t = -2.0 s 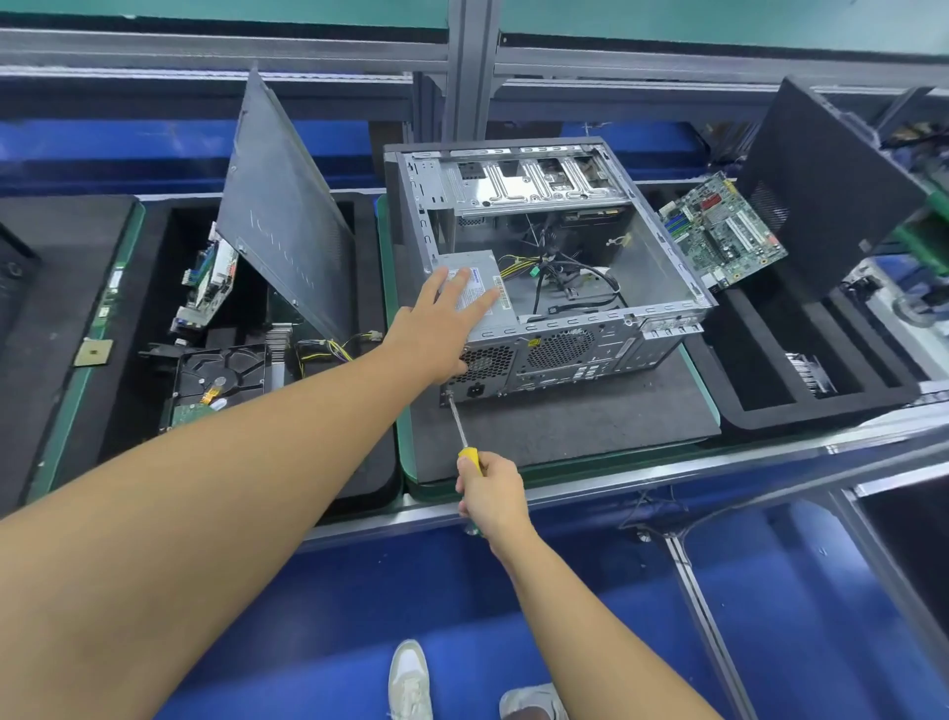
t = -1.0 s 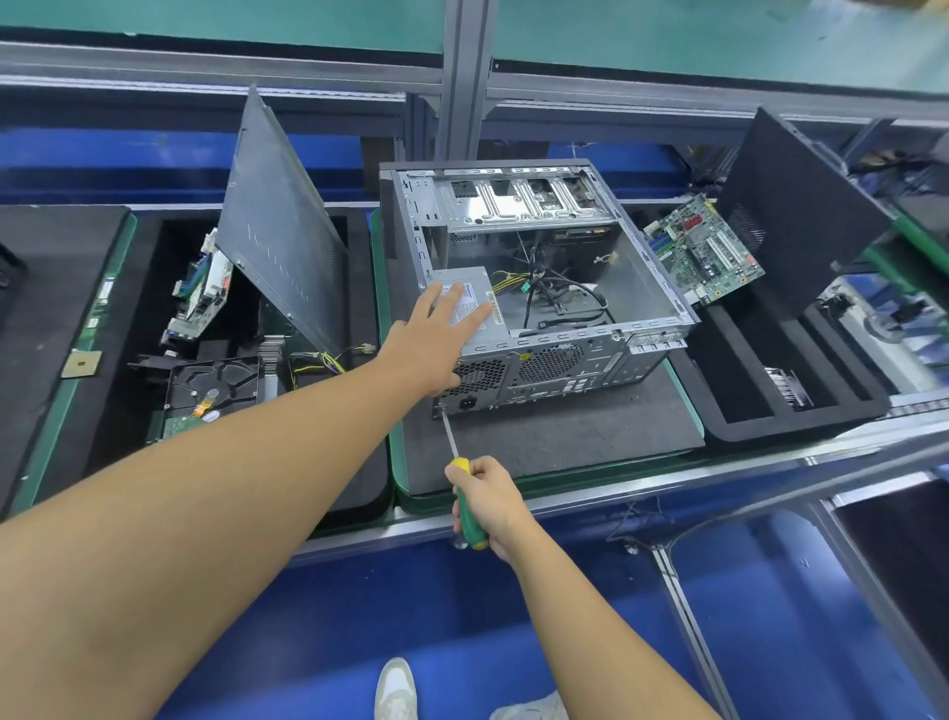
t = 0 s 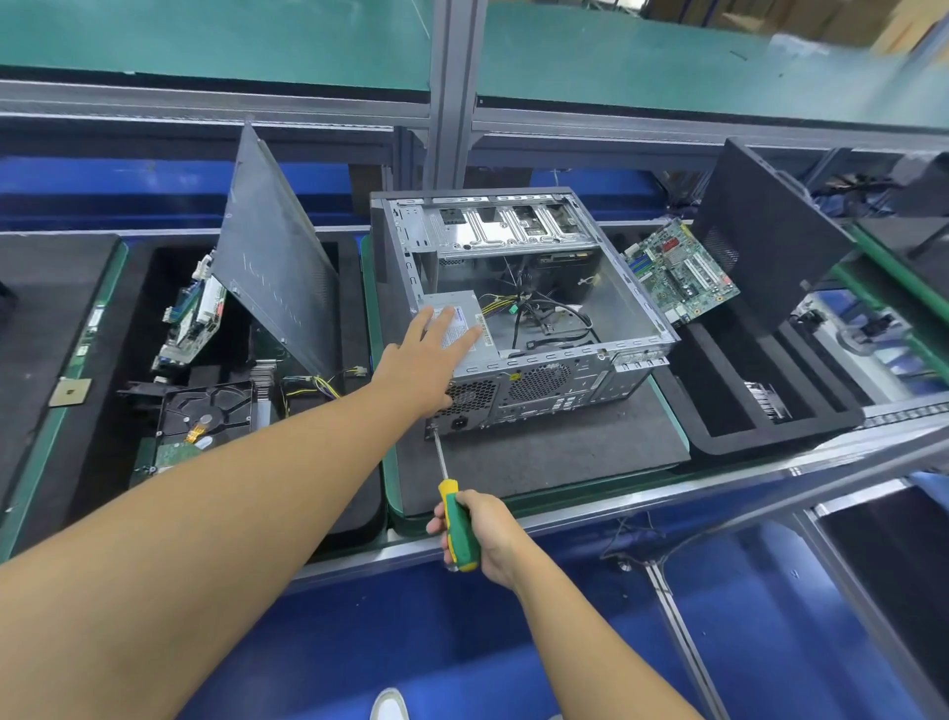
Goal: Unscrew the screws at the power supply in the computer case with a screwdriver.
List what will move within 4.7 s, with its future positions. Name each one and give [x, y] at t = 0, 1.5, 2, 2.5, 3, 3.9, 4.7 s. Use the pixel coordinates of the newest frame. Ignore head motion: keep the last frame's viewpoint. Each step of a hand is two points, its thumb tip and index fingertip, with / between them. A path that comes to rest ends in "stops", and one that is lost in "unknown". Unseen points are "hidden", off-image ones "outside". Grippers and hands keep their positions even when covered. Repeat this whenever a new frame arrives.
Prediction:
right hand: [459, 500]/[436, 517] [458, 499]/[433, 518] [449, 495]/[456, 508] [456, 496]/[447, 508] [454, 502]/[432, 516] [453, 502]/[441, 515] [459, 501]/[451, 512]

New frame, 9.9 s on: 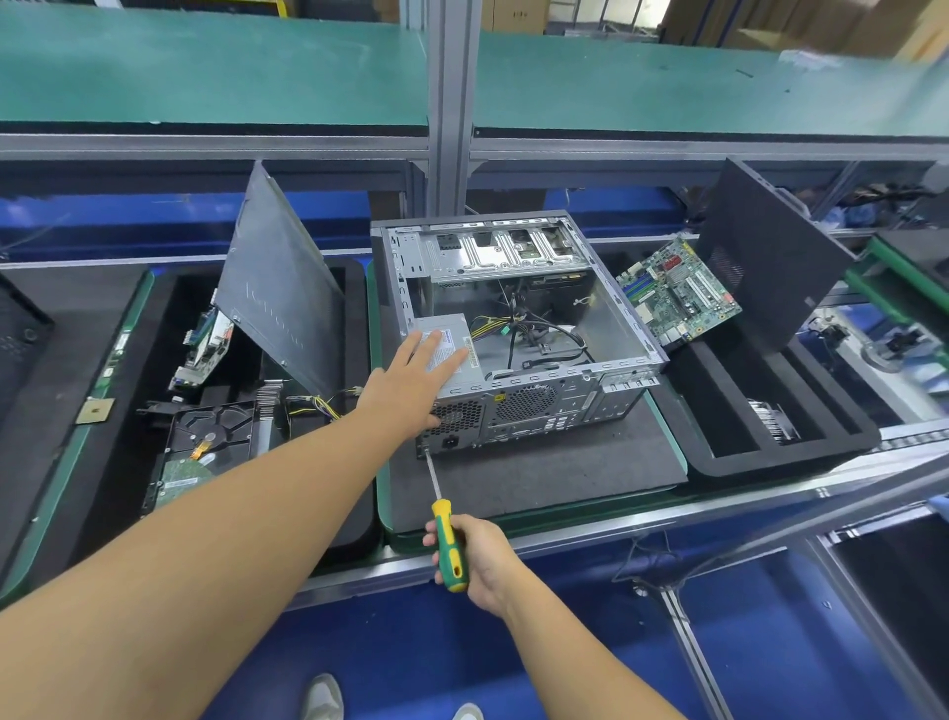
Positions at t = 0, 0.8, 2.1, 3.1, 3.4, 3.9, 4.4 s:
left hand: [438, 418]/[460, 341] [439, 417]/[460, 341] [438, 418]/[460, 342] [384, 456]/[387, 462] [447, 472]/[436, 486] [436, 483]/[438, 484] [433, 460]/[430, 473]
right hand: [447, 524]/[425, 532] [444, 526]/[423, 532] [450, 525]/[425, 536] [439, 521]/[448, 521] [451, 516]/[429, 528] stops

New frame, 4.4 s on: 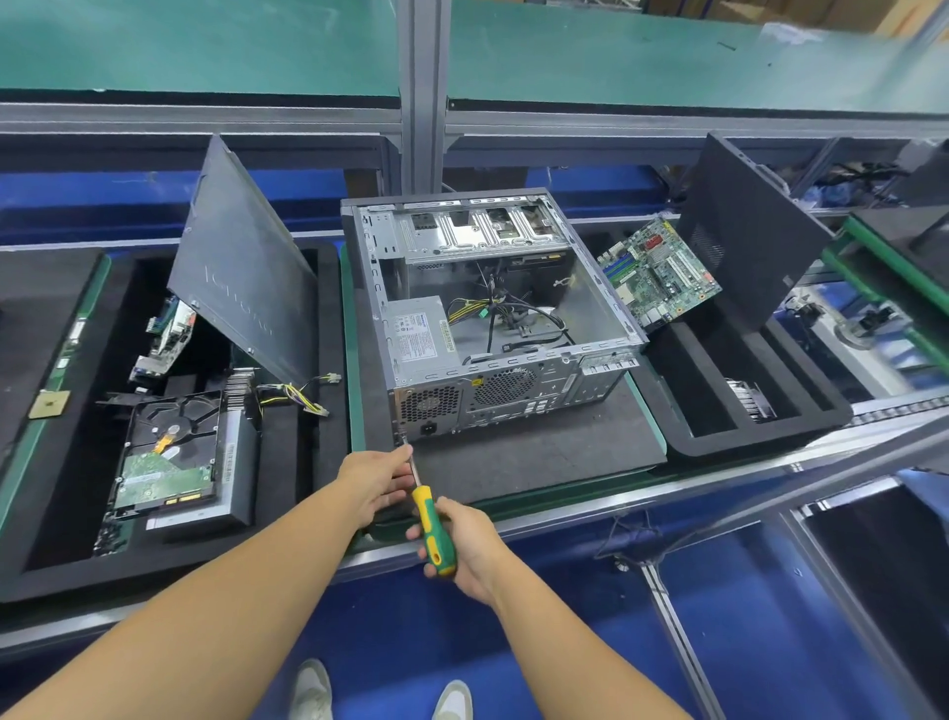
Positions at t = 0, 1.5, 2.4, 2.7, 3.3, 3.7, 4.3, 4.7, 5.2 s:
green and yellow screwdriver: [423, 499] [529, 451] [694, 409] [724, 396] [734, 388] [716, 375] [557, 419] [490, 490] [475, 481]
left hand: [411, 448]/[408, 460] [474, 449]/[482, 465] [608, 356]/[587, 315] [617, 364]/[590, 342] [623, 357]/[584, 356] [609, 326]/[601, 338] [455, 405]/[432, 317] [447, 397]/[433, 317] [445, 396]/[431, 316]
right hand: [435, 501]/[412, 517] [495, 449]/[502, 459] [660, 410]/[662, 415] [704, 411]/[699, 414] [720, 395]/[713, 396] [691, 372]/[688, 380] [544, 420]/[542, 431] [489, 489]/[483, 470] [476, 480]/[467, 461]

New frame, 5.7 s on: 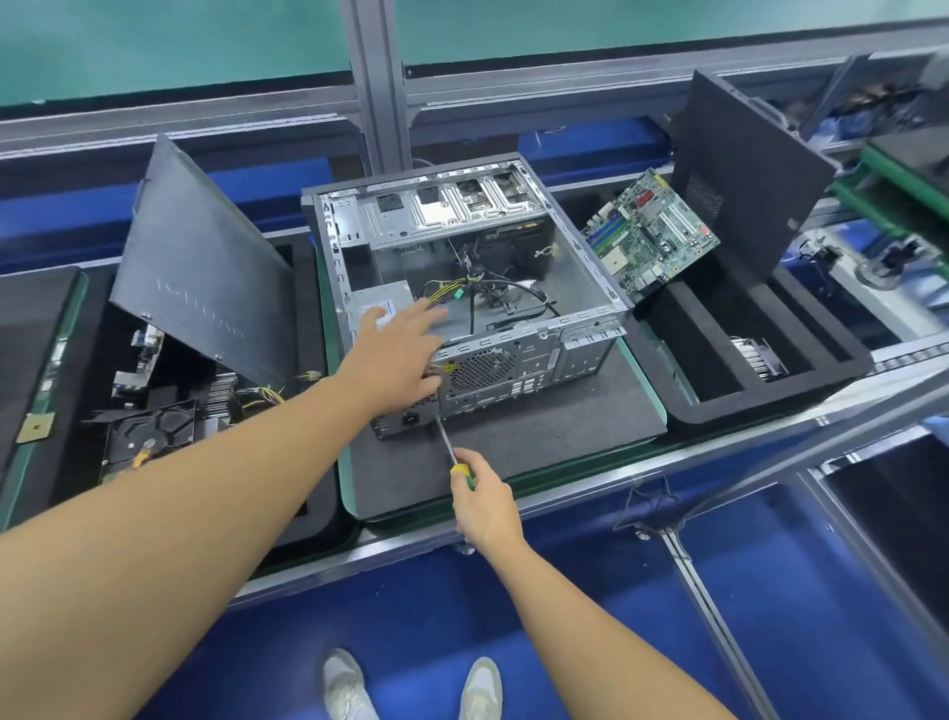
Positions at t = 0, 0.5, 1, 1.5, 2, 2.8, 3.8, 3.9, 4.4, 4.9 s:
green and yellow screwdriver: [461, 471] [463, 495] [459, 518] [455, 516] [451, 519] [454, 525] [460, 522] [460, 524] [451, 525] [452, 526]
open metal computer case: [460, 291] [458, 304] [460, 327] [460, 327] [460, 328] [461, 325] [460, 325] [460, 325] [457, 325] [446, 329]
left hand: [440, 377]/[435, 355] [457, 377]/[428, 374] [455, 405]/[428, 401] [453, 404]/[436, 382] [451, 404]/[434, 384] [448, 407]/[438, 388] [446, 410]/[436, 387] stops
right hand: [460, 468]/[452, 450] [462, 493]/[453, 473] [459, 517]/[448, 498] [459, 516]/[448, 494] [451, 520]/[437, 527] [455, 518]/[439, 538] [461, 514]/[450, 545] [457, 516]/[454, 545] [460, 525]/[437, 550] [445, 521]/[443, 542]

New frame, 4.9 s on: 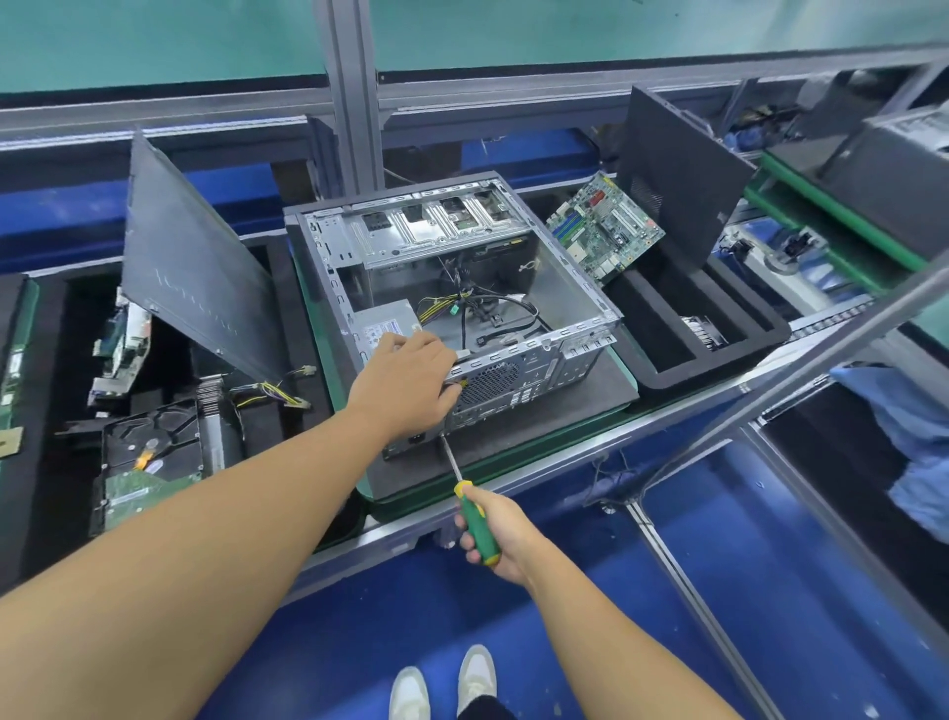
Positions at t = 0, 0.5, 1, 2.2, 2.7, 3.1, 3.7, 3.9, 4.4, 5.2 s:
right hand: [460, 490]/[459, 509] [472, 495]/[459, 508] [481, 501]/[456, 517] [471, 494]/[465, 510] [476, 491]/[477, 517] [477, 490]/[475, 511] [480, 495]/[487, 520] [480, 495]/[490, 515] [479, 496]/[461, 505] [477, 497]/[454, 512]

